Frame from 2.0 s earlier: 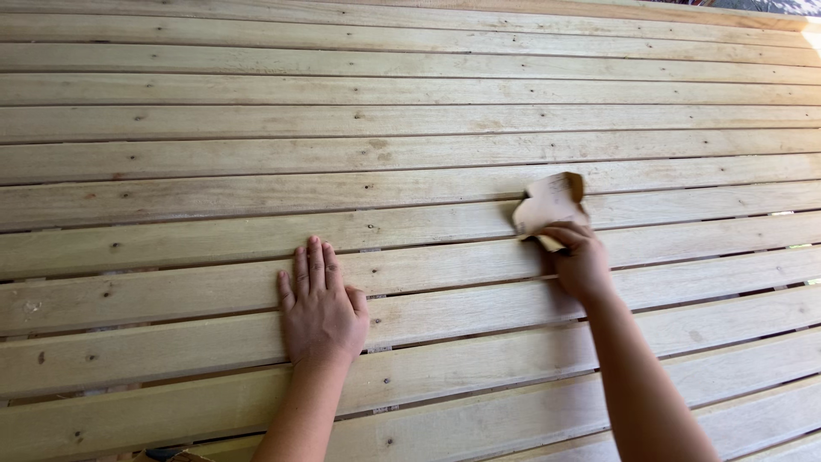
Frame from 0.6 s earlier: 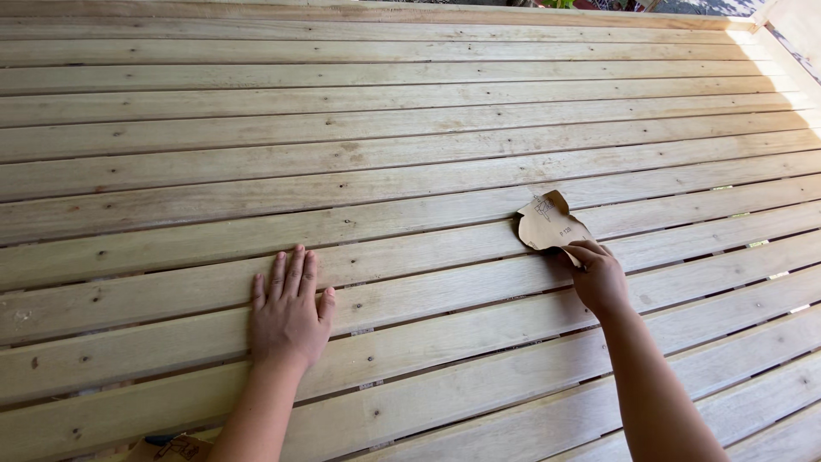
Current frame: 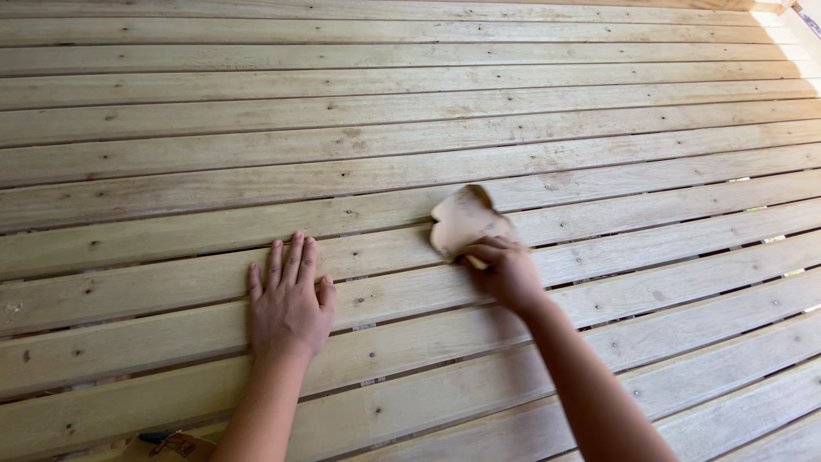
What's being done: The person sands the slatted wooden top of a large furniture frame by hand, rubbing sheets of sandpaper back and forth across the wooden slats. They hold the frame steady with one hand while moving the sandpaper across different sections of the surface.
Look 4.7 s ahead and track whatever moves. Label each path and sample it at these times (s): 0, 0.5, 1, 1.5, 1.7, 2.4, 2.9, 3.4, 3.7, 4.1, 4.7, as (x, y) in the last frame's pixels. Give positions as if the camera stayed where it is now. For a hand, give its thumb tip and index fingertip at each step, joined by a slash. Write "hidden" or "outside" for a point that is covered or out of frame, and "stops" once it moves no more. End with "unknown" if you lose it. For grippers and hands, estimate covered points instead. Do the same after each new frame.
brown sandpaper sheet: (471, 223) (356, 242) (578, 210) (432, 227) (572, 211) (548, 250) (376, 279) (440, 276) (401, 209) (405, 260) (395, 190)
left hand: (325, 276)/(307, 236) (318, 269)/(305, 233) (319, 272)/(307, 234) (317, 271)/(305, 231) (318, 273)/(306, 233) (314, 268)/(305, 231) (319, 266)/(307, 229) (323, 267)/(313, 230) (332, 276)/(319, 237) (334, 272)/(319, 234) (342, 271)/(322, 233)
right hand: (466, 261)/(465, 253) (354, 290)/(347, 279) (567, 243)/(567, 232) (434, 268)/(432, 260) (569, 244)/(568, 233) (537, 289)/(532, 275) (368, 335)/(350, 325) (442, 338)/(422, 280) (381, 256)/(376, 207) (388, 321)/(379, 259) (363, 225)/(365, 178)

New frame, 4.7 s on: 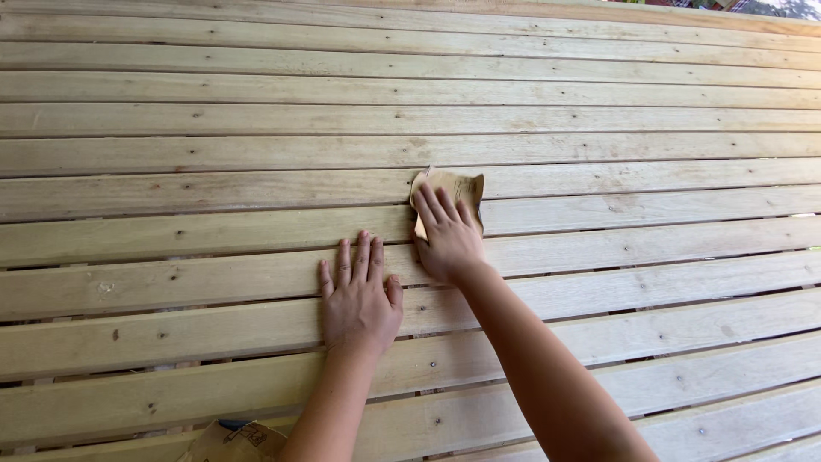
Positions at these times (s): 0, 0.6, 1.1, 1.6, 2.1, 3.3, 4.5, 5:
brown sandpaper sheet: (448, 200) (444, 178) (469, 311) (455, 252) (453, 187) (495, 318) (508, 220) (511, 200)
right hand: (413, 232)/(418, 186) (406, 197)/(417, 161) (440, 353)/(432, 298) (428, 305)/(426, 245) (416, 202)/(426, 167) (471, 363)/(457, 312) (476, 245)/(486, 209) (475, 223)/(486, 190)

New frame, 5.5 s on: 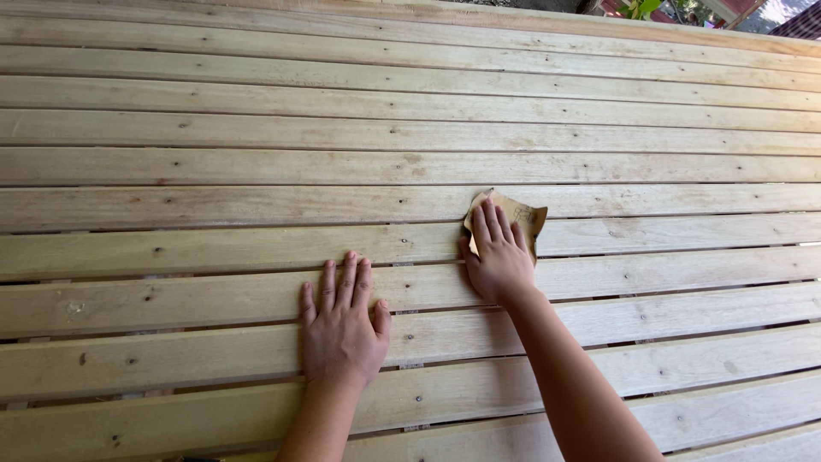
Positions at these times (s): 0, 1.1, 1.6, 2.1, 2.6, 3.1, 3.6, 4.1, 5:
brown sandpaper sheet: (504, 223) (476, 214) (464, 255) (455, 241) (454, 247) (459, 253) (452, 226) (455, 241) (466, 247)
right hand: (465, 244)/(483, 209) (431, 238)/(446, 193) (428, 302)/(424, 245) (419, 284)/(423, 237) (419, 279)/(419, 229) (421, 282)/(420, 231) (415, 271)/(424, 221) (415, 273)/(421, 224) (429, 271)/(436, 227)

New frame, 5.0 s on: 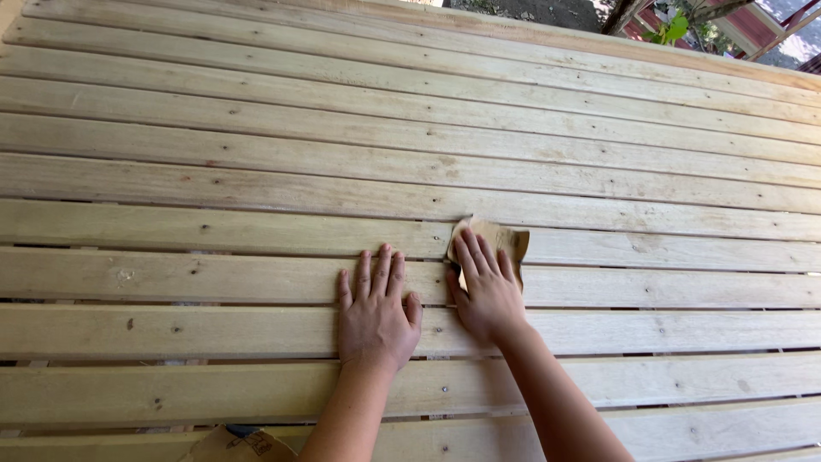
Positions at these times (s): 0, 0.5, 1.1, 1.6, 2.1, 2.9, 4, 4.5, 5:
brown sandpaper sheet: (488, 252) (495, 234) (558, 250) (544, 240) (436, 222) (570, 222) (514, 239) (501, 250) (492, 263)
left hand: (413, 292)/(397, 250) (409, 292)/(393, 250) (409, 292)/(393, 249) (404, 294)/(389, 251) stops
right hand: (449, 272)/(459, 230) (460, 268)/(472, 230) (515, 257)/(530, 227) (507, 256)/(523, 222) (402, 245)/(417, 207) (530, 224)/(543, 199) (479, 269)/(482, 229) (466, 278)/(472, 235) (454, 289)/(456, 240)

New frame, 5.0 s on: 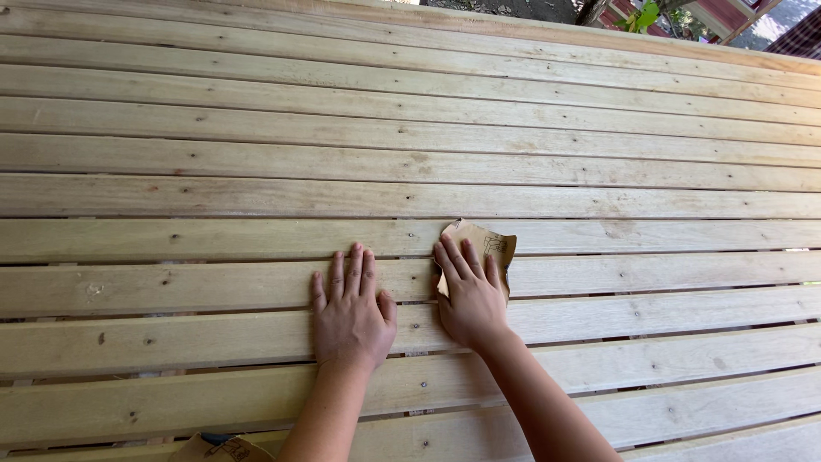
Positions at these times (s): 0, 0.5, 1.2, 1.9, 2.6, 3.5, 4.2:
brown sandpaper sheet: (473, 257) (453, 228) (452, 240) (474, 254) (504, 261) (527, 262) (587, 279)
right hand: (437, 285)/(437, 236) (421, 265)/(420, 226) (418, 274)/(422, 228) (446, 278)/(444, 232) (475, 282)/(474, 237) (492, 299)/(500, 250) (551, 285)/(570, 258)

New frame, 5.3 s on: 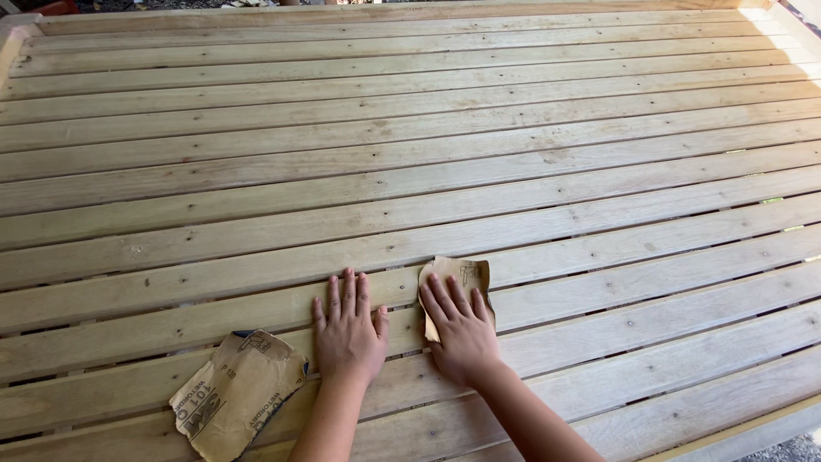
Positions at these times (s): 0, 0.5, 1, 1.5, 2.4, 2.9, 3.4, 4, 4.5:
brown sandpaper sheet: (455, 293) (448, 309) (450, 343) (447, 347) (445, 273) (460, 346) (459, 350) (453, 314) (454, 241)
right hand: (432, 338)/(429, 285) (428, 359)/(417, 303) (428, 393)/(416, 329) (416, 403)/(413, 335) (406, 300)/(412, 252) (434, 401)/(424, 336) (431, 407)/(420, 337) (424, 363)/(412, 303) (414, 260)/(429, 218)

